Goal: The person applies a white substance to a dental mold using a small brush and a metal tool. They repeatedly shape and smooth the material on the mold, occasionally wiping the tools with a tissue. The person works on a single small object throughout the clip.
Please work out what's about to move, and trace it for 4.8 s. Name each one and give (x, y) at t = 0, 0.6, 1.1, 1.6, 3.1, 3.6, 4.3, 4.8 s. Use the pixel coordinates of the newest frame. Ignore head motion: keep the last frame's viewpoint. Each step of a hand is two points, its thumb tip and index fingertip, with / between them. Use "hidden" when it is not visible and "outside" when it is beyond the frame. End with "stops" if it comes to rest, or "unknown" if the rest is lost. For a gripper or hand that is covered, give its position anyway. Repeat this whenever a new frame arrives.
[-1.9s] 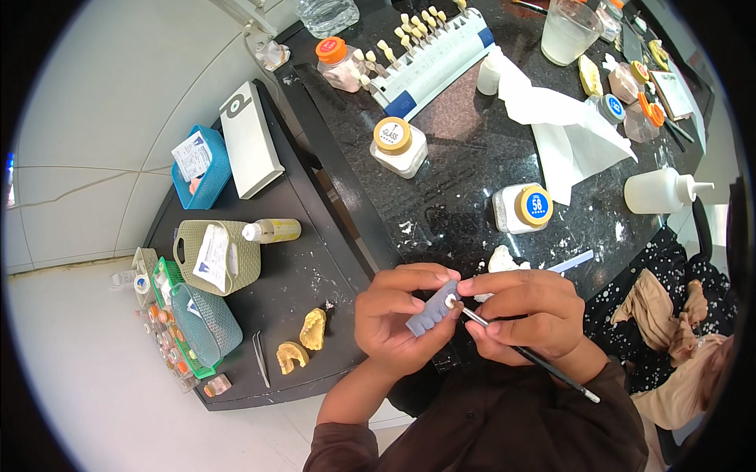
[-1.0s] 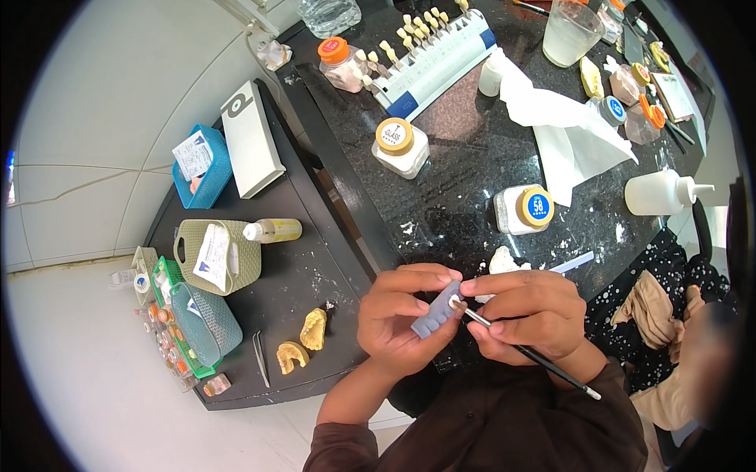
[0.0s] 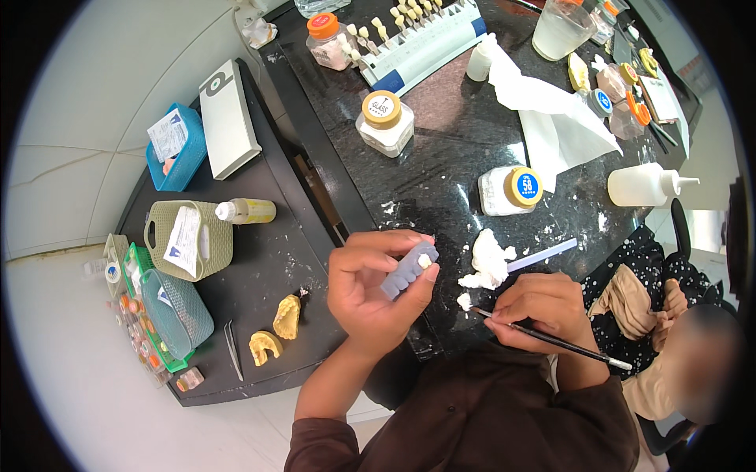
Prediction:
gray dental mold with white tooth: (409, 270) (414, 272) (419, 274) (425, 282) stops
black brush with white end: (550, 339) (551, 344) (556, 329) (531, 327) (524, 325) (521, 330) stops
left hand: (432, 270)/(390, 261) (437, 272)/(397, 263) (440, 275)/(399, 266) (447, 284)/(405, 275) stops
right hand: (493, 320)/(506, 318) (491, 322)/(504, 317) (496, 324)/(508, 319) (470, 303)/(492, 298) (461, 302)/(487, 300) (460, 304)/(482, 303) stops

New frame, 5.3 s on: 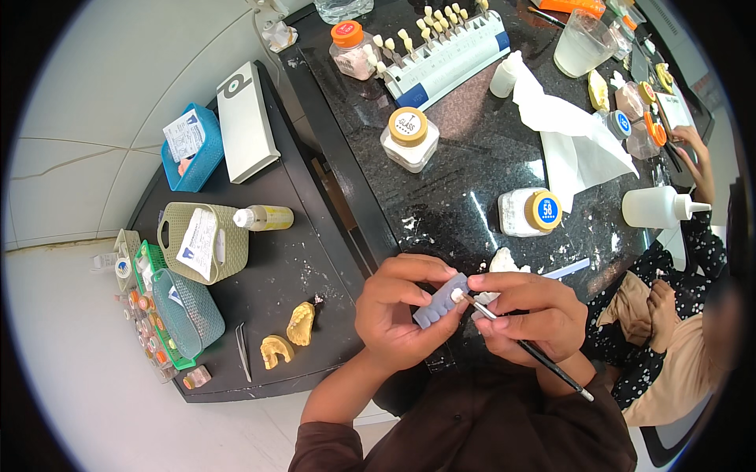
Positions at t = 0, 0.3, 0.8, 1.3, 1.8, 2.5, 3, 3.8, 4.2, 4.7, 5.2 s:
gray dental mold with white tooth: (442, 300) (442, 300) (441, 300) (442, 300) (441, 298) (439, 300) (440, 300) (441, 300) (441, 299) (441, 300) (433, 287)
black brush with white end: (530, 348) (531, 349) (527, 352) (525, 352) (522, 355) (523, 354) (522, 355) (526, 356) (525, 355) (525, 354) (627, 319)
left hand: (462, 300)/(422, 294) (461, 299)/(422, 295) (461, 299)/(422, 296) (463, 299)/(421, 297) (462, 298)/(421, 296) (461, 300)/(421, 296) (461, 297)/(420, 297) (461, 299)/(420, 299) (462, 300)/(420, 299) (463, 300)/(422, 299) (454, 286)/(417, 281)
right hand: (472, 324)/(493, 324) (472, 322)/(495, 322) (472, 321)/(493, 325) (472, 322)/(494, 327) (470, 322)/(490, 325) (469, 321)/(492, 326) (469, 323)/(483, 327) (472, 325)/(497, 330) (473, 322)/(496, 329) (470, 323)/(490, 326) (576, 333)/(587, 306)

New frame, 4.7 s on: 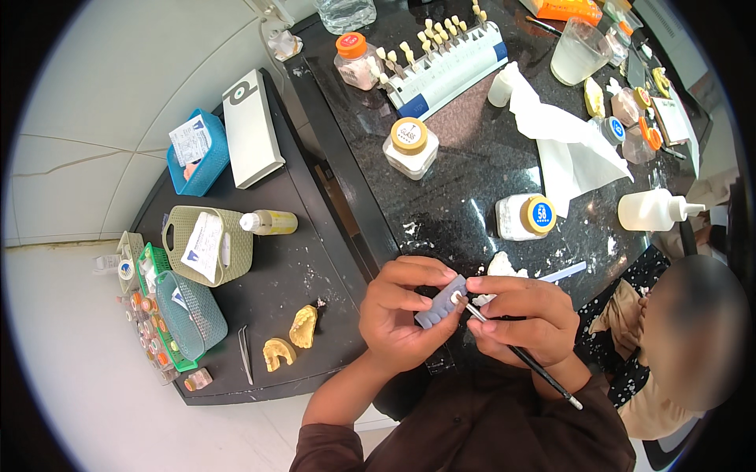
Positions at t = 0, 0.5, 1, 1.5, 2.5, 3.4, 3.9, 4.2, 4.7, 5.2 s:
gray dental mold with white tooth: (442, 302) (433, 289) (434, 269) (445, 272) hidden hidden (382, 398) (389, 404) (400, 400) (400, 367)
black brush with white end: (523, 355) (624, 320) (565, 201) stops
large white tissue sheet: (567, 145) (567, 145) (567, 145) (546, 121) (432, 297) (376, 382) outside hidden (528, 126) (562, 152)
left hand: (463, 303)/(423, 300) (454, 289)/(418, 283) (454, 275)/(422, 262) (464, 285)/(440, 261) (432, 292)/(426, 246) (362, 389)/(350, 337) (384, 408)/(366, 384) (394, 413)/(374, 387) (404, 410)/(386, 383) (411, 376)/(386, 355)
right hand: (469, 324)/(488, 327) (573, 334)/(584, 308) (571, 255)/(590, 250) (571, 140)/(568, 109) (478, 364)/(473, 342) (412, 418)/(389, 417) unknown

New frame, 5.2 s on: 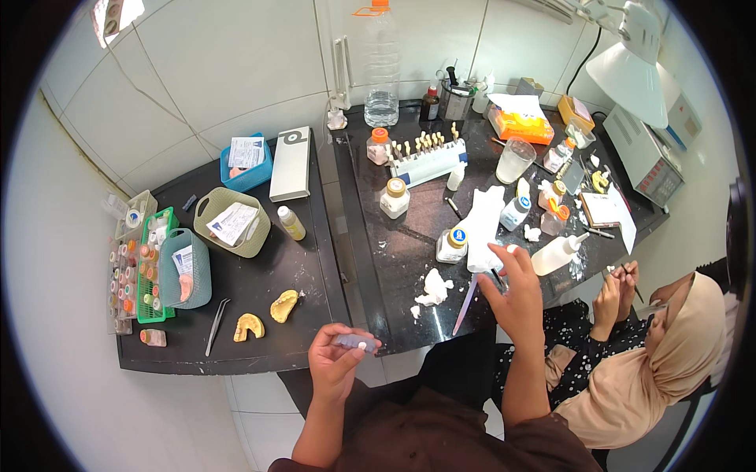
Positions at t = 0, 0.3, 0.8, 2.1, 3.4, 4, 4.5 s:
gray dental mold with white tooth: (354, 342) (345, 348) (339, 349) (334, 349) (365, 310) (384, 311) (381, 313)
left hand: (361, 352)/(346, 330) (351, 357)/(336, 338) (345, 354)/(330, 332) (340, 356)/(325, 341) (371, 316)/(353, 301) (394, 315)/(377, 300) (390, 318)/(372, 304)
right hand: (486, 276)/(495, 250) (499, 234)/(502, 221) (627, 262)/(630, 246) (617, 194)/(611, 166) (567, 326)/(568, 312) (669, 253)/(678, 234) (669, 255)/(677, 235)

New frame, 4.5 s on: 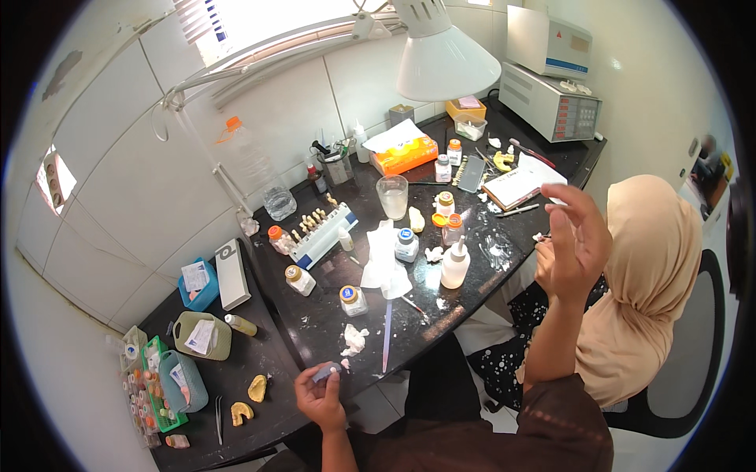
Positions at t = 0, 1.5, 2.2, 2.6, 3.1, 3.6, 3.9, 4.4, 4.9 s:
gray dental mold with white tooth: (325, 373) (327, 383) (337, 370) (329, 384) (316, 423) stops
black brush with orange bristles: (423, 183) (411, 180) (420, 117) (379, 202) (377, 413) (389, 428) (392, 433) (389, 432) (383, 428)
left hand: (333, 374)/(314, 368) (336, 383)/(315, 381) (343, 378)/(321, 372) (344, 383)/(318, 380) (330, 417)/(300, 420) stops
right hand: (556, 211)/(558, 183) (426, 184)/(422, 180) (409, 147)/(397, 145) (402, 231)/(379, 218) (374, 424)/(369, 415) (375, 434)/(385, 427) (373, 435)/(389, 429) (370, 433)/(392, 428) (365, 429)/(386, 427)

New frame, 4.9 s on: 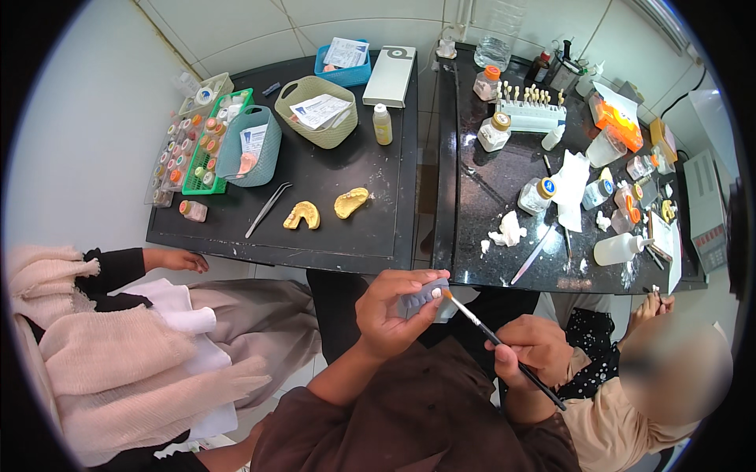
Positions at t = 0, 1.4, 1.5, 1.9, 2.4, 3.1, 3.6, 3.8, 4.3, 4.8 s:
gray dental mold with white tooth: (424, 295) (407, 288) (403, 285) (401, 278) (389, 257) (387, 263) (392, 266) (400, 268) (420, 299) (417, 323)
black brush with orange bristles: (504, 350) (455, 318) (449, 317) hidden hidden hidden hidden hidden hidden hidden
silver metal carving tool: (656, 257) (656, 257) (656, 257) (656, 257) (656, 257) (652, 252) (649, 249) (674, 238) (635, 356) (518, 374)
left hand: (438, 299)/(419, 285) (414, 304)/(409, 290) (409, 298)/(413, 287) (387, 280)/(381, 260) (398, 265)/(382, 245) (394, 272)/(379, 249) (397, 277)/(388, 249) (401, 282)/(396, 249) (417, 318)/(426, 266) (425, 339)/(414, 308)
right hand: (492, 341)/(514, 353) (441, 328)/(442, 313) (437, 331)/(440, 314) (427, 329)/(425, 301) (644, 281)/(652, 268) (655, 242)/(654, 241) (647, 255)/(646, 248) (664, 234)/(667, 231) (664, 332)/(652, 325) (462, 361)/(484, 354)

